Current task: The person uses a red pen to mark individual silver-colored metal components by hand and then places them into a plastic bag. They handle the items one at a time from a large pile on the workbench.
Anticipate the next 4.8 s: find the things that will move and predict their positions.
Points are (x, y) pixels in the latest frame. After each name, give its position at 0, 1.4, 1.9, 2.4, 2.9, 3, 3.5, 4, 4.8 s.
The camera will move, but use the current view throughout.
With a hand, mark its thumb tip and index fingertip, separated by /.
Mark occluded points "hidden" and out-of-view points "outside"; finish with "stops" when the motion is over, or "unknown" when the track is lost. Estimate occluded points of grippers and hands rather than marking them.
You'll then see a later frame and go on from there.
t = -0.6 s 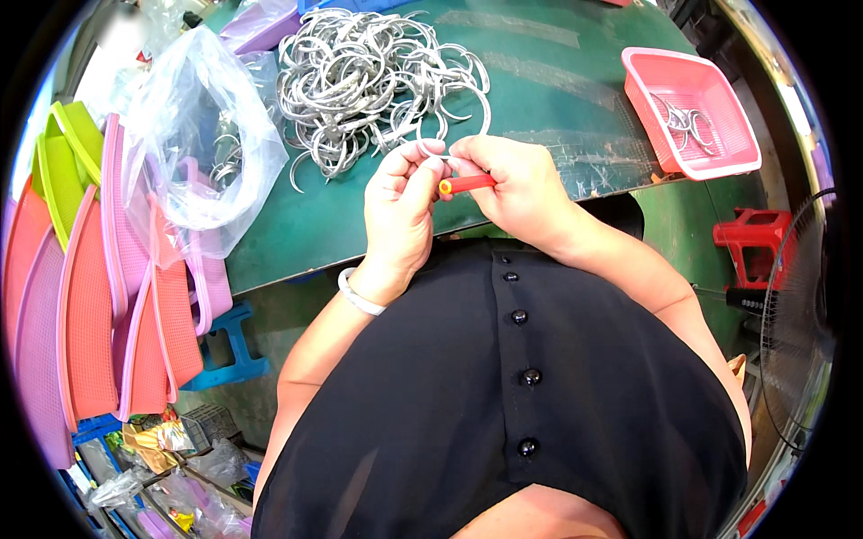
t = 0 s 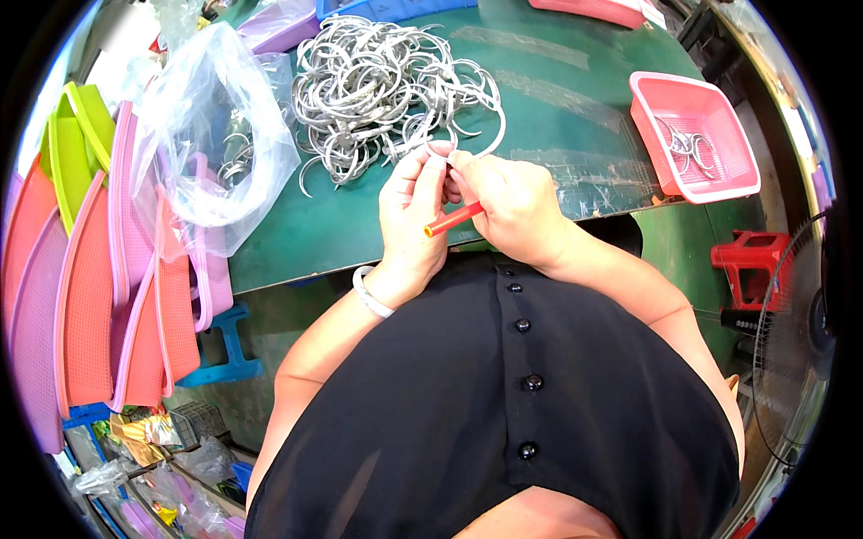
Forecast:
red pen: (456, 217) (506, 198) (543, 132) (544, 136) (552, 146) (553, 155) (537, 195) (534, 211) (540, 156)
curved silver metal component: (483, 152) (467, 165) (473, 172) (472, 173) (467, 144) (466, 141) (459, 140) (457, 133) (465, 187)
left hand: (437, 158)/(451, 148) (420, 160)/(438, 159) (427, 163)/(443, 162) (429, 159)/(441, 157) (429, 170)/(431, 139) (429, 170)/(430, 139) (430, 172)/(433, 138) (434, 178)/(423, 133) (415, 159)/(440, 167)
right hand: (470, 185)/(456, 157) (493, 162)/(490, 137) (505, 128)/(489, 136) (504, 135)/(493, 143) (510, 156)/(499, 143) (512, 157)/(501, 143) (509, 167)/(497, 152) (517, 179)/(499, 163) (501, 164)/(489, 167)

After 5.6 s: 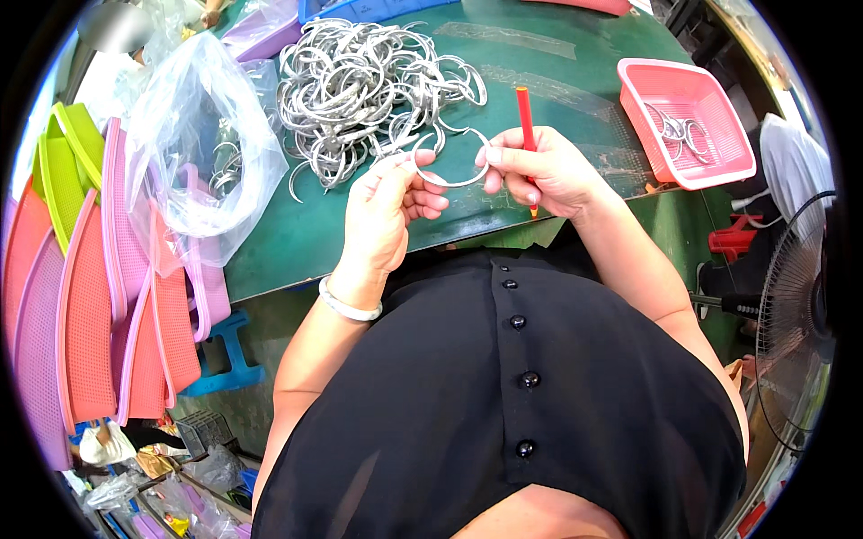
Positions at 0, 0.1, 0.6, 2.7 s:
red pen: (529, 146) (528, 146) (528, 148) (453, 84)
left hand: (406, 162)/(429, 158) (407, 161)/(429, 159) (409, 160)/(429, 174) (304, 186)/(318, 170)
right hand: (491, 150)/(484, 162) (491, 151)/(483, 163) (489, 158)/(484, 168) (456, 94)/(458, 81)

